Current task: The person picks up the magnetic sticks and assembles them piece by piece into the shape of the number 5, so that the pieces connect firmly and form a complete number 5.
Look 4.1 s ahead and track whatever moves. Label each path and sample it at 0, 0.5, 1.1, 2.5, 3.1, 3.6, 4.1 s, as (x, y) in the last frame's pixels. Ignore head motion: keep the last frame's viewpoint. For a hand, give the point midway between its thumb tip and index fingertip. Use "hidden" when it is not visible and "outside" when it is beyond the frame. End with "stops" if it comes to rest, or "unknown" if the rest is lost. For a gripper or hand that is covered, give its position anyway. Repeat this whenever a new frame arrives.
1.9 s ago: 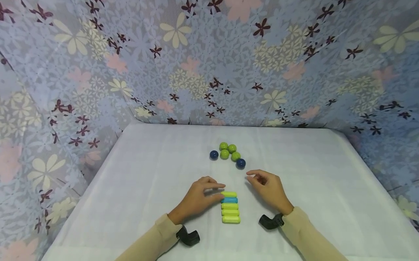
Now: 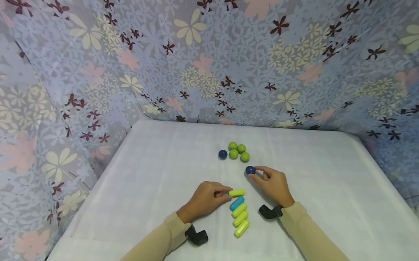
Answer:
dark blue magnetic ball: (250, 171) (249, 185) stops
dark blue magnetic ball: (223, 154) (223, 154) (223, 154) (223, 154) (223, 155) (220, 159) (218, 178)
left hand: (237, 193) (235, 185) (234, 185) (224, 153) (228, 154) (224, 160) (222, 178)
right hand: (256, 172) (256, 185) stops

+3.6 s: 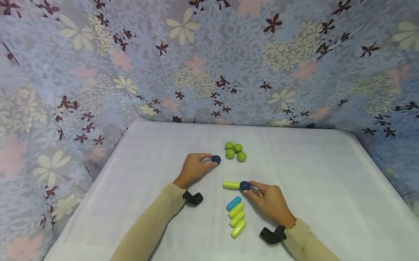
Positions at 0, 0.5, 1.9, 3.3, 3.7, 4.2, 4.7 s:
dark blue magnetic ball: (216, 159) (214, 178) (218, 184) stops
light blue magnetic stick: (234, 204) (234, 204) (234, 204) (234, 202) (217, 196) (213, 195) (218, 197)
left hand: (220, 160) (218, 178) (220, 184) (236, 205) (221, 200) (216, 199) (223, 201)

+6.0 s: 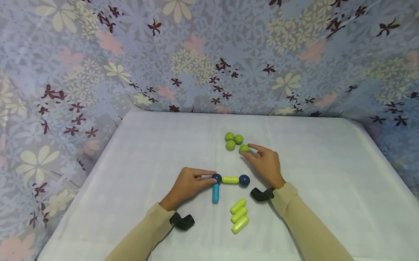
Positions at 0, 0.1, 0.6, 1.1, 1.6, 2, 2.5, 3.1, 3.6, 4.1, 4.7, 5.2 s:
green magnetic ball: (244, 149) (244, 149) (247, 152) (251, 156) (253, 165) (237, 184) (223, 206) (221, 207) stops
left hand: (221, 177) (222, 176) (222, 177) (223, 176) (225, 175) (224, 174) (225, 174) (225, 175) (221, 180) (224, 204) stops
right hand: (250, 149) (250, 149) (253, 152) (257, 156) (258, 167) (244, 185) (229, 206) (228, 207) (245, 194) (250, 196) (249, 202) (246, 206)

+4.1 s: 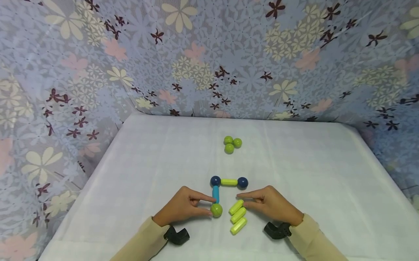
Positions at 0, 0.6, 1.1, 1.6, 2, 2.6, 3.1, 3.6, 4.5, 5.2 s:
green magnetic ball: (237, 143) (237, 143) (237, 143) (237, 143) (237, 143) (237, 143) (237, 143) (238, 144) (256, 193) (246, 211)
right hand: (245, 200) (244, 206) (241, 209) (243, 205) (244, 206) (257, 174) (246, 147) (243, 143) (263, 192) (251, 210)

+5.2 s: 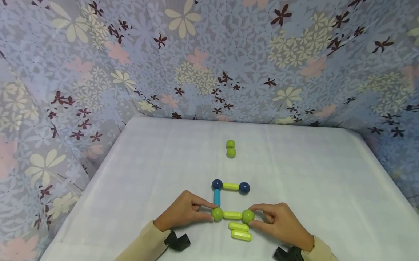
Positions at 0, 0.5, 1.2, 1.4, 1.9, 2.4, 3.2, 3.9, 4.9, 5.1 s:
lime green magnetic stick: (232, 215) (233, 214) (234, 209) stops
lime green magnetic stick: (238, 227) (238, 227) (238, 227) (239, 227) (244, 228) (261, 224) (254, 221) (252, 223) stops
green magnetic ball: (217, 214) (218, 213) (219, 208) stops
green magnetic ball: (247, 216) (248, 215) (249, 210) (250, 208) stops
green magnetic ball: (231, 153) (231, 153) (231, 153) (231, 153) (231, 153) (231, 153) (231, 153) (231, 153) (233, 152) (244, 156)
left hand: (221, 212) (221, 211) (223, 206) stops
right hand: (253, 215) (255, 213) (249, 225) (248, 228) (253, 231) (268, 228) (259, 229) (271, 199) (238, 152) (248, 156)

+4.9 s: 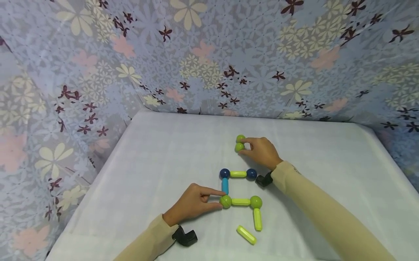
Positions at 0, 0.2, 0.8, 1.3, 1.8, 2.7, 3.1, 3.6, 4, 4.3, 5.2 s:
lime green magnetic stick: (246, 235) (246, 235) (246, 235) (246, 235) (246, 235) (246, 235) (246, 235) (246, 235) (243, 237) (237, 233) (238, 234)
green magnetic ball: (240, 148) (250, 151) (273, 211) (263, 240) (260, 240) (258, 236) (258, 236) stops
left hand: (229, 200) (230, 199) (253, 193) (261, 202) (259, 203) (259, 199) (256, 202) (242, 230) (243, 229) (237, 230) (237, 230)
right hand: (244, 147) (255, 152) (278, 209) (270, 238) (268, 238) (266, 234) (266, 235) (265, 234) stops

